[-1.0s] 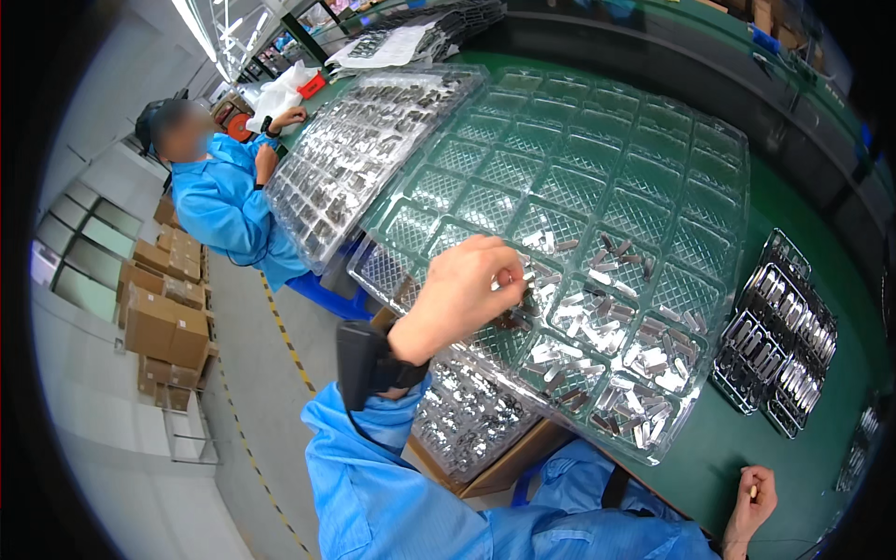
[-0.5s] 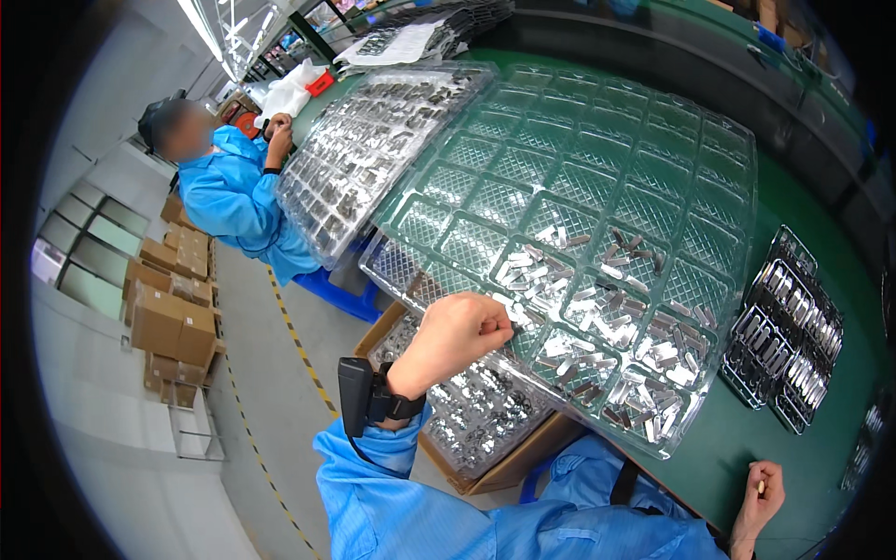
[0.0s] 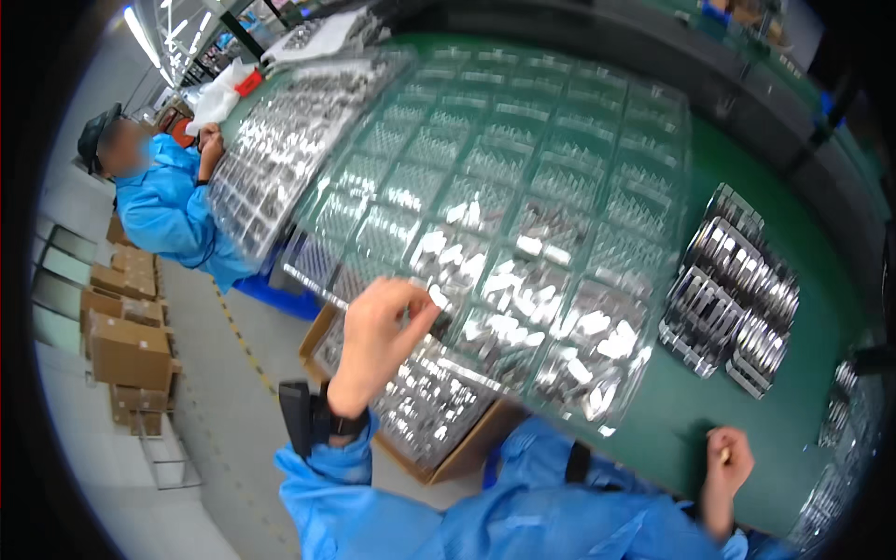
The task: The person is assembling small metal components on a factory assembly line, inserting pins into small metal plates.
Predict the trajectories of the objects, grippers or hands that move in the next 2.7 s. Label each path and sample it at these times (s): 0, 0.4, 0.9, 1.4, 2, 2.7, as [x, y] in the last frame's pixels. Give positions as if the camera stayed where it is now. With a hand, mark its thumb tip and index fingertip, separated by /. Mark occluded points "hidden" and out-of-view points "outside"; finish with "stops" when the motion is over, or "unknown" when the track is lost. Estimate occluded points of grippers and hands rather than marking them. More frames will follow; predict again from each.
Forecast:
left hand: [432, 317]/[427, 310] [492, 281]/[495, 272] [515, 269]/[517, 260] [506, 264]/[505, 258] [517, 276]/[516, 267] [516, 278]/[511, 272]

